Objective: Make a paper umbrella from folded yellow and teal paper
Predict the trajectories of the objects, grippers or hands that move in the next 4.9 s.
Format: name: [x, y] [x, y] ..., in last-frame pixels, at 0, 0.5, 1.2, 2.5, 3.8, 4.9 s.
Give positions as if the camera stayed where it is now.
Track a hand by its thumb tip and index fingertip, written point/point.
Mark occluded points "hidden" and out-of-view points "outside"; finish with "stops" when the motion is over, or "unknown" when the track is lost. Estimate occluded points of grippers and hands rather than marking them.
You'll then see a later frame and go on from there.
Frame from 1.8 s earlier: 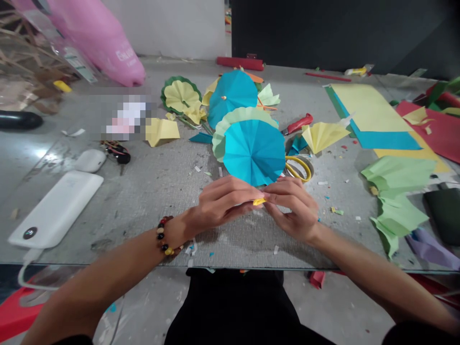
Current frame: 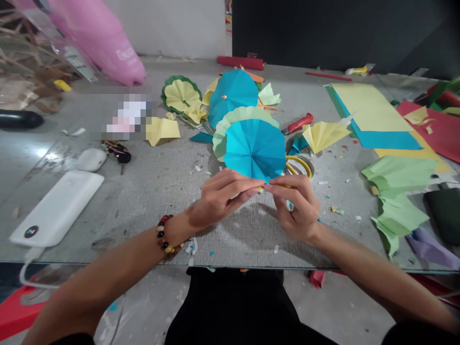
folded yellow paper: [262, 189] [271, 189] [271, 190] [271, 192] [270, 194] [263, 191]
right hand: [275, 194]/[264, 188] [274, 195]/[263, 196] [275, 195]/[263, 200] [275, 198]/[261, 205] [274, 200]/[261, 207] [270, 195]/[264, 199]

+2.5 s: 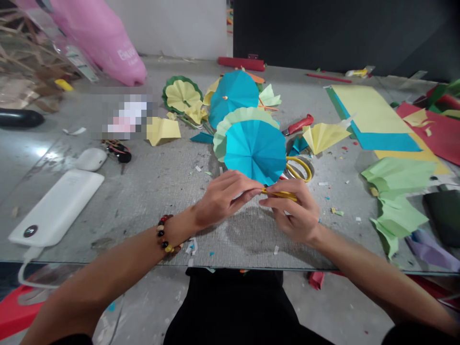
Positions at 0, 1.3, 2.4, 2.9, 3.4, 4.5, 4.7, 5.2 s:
folded yellow paper: [272, 193] [270, 195] [263, 192] [262, 191] [260, 191] [255, 191] [262, 191] [268, 192]

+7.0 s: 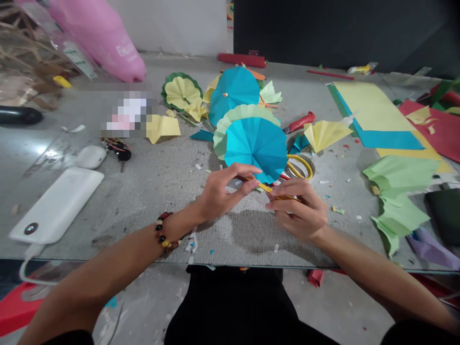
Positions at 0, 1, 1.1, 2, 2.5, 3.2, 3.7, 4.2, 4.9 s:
folded yellow paper: [266, 188] [265, 191] [265, 191] [269, 193] [265, 192] [267, 191] [277, 191] [270, 196] [277, 196]
left hand: [258, 185]/[261, 174] [252, 183]/[259, 183] [251, 183]/[259, 183] [260, 195]/[271, 191] [260, 194]/[270, 188] [259, 194]/[262, 189] [258, 202]/[270, 194] [263, 208]/[267, 202] [264, 201]/[268, 193]
right hand: [276, 197]/[267, 208] [274, 200]/[266, 210] [273, 201]/[265, 210] [273, 200]/[267, 210] [274, 197]/[266, 203] [280, 198]/[273, 197] [279, 190]/[284, 181] [273, 193]/[271, 190] [270, 202]/[283, 187]

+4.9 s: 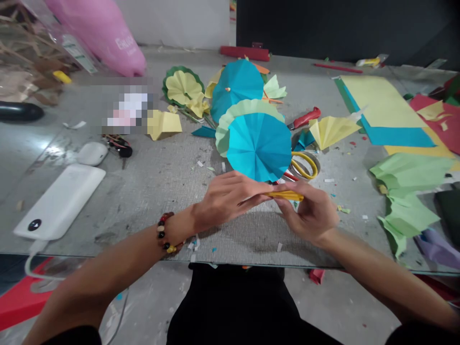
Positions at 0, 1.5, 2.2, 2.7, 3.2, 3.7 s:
folded yellow paper: [282, 195] [242, 167] [240, 165] [240, 164] [239, 163] [250, 178]
scissors with red and yellow handles: [296, 168] [296, 168] [289, 171] [329, 138] [307, 171] hidden
left hand: [268, 200]/[273, 192] [257, 175]/[246, 171] [247, 167]/[243, 168] [249, 170]/[244, 163] [250, 169]/[241, 166] [267, 192]/[260, 183]
right hand: [274, 200]/[289, 185] [286, 172]/[286, 170] [288, 176]/[288, 156] [313, 160]/[350, 123] [283, 192]/[313, 147] unknown

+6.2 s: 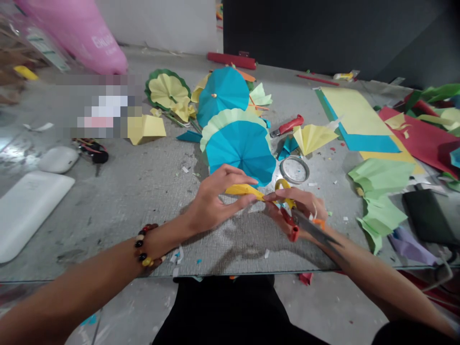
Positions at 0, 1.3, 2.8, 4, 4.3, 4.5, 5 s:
folded yellow paper: [244, 191] [260, 196] [259, 201] [249, 190] [245, 191] [246, 189] [251, 197]
scissors with red and yellow handles: [298, 218] [300, 208] [296, 215] [279, 193] [278, 196] [276, 196] [274, 199]
left hand: [254, 198]/[257, 185] [254, 204]/[255, 195] [257, 208]/[253, 203] [247, 192]/[239, 210] [239, 190]/[241, 210] [241, 190]/[244, 208] [247, 204]/[251, 206]
right hand: [266, 205]/[270, 192] [266, 203]/[279, 184] [263, 214]/[277, 193] [260, 213]/[286, 188] [258, 219]/[285, 189] [254, 221]/[280, 184] [256, 220]/[279, 191]

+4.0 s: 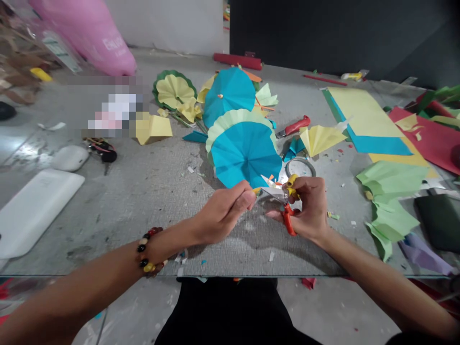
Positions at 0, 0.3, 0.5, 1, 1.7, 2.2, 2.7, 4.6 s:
folded yellow paper: [256, 192] [252, 193] [253, 191] [257, 200] [257, 200] [255, 199] [253, 193] [250, 199]
scissors with red and yellow handles: [285, 196] [284, 199] [282, 199] [280, 201] [279, 202] [279, 201] [284, 195] [328, 151]
left hand: [253, 194]/[245, 212] [245, 192]/[247, 212] [248, 192]/[250, 210] [254, 206]/[257, 209] [253, 207]/[263, 202] [252, 205]/[257, 208] [251, 196]/[249, 208] [246, 201]/[263, 194]
right hand: [266, 215]/[292, 191] [263, 221]/[292, 192] [259, 223]/[287, 186] [261, 223]/[286, 193] [262, 222]/[286, 193] [263, 217]/[285, 194] [268, 208]/[292, 193] [324, 157]/[342, 147]

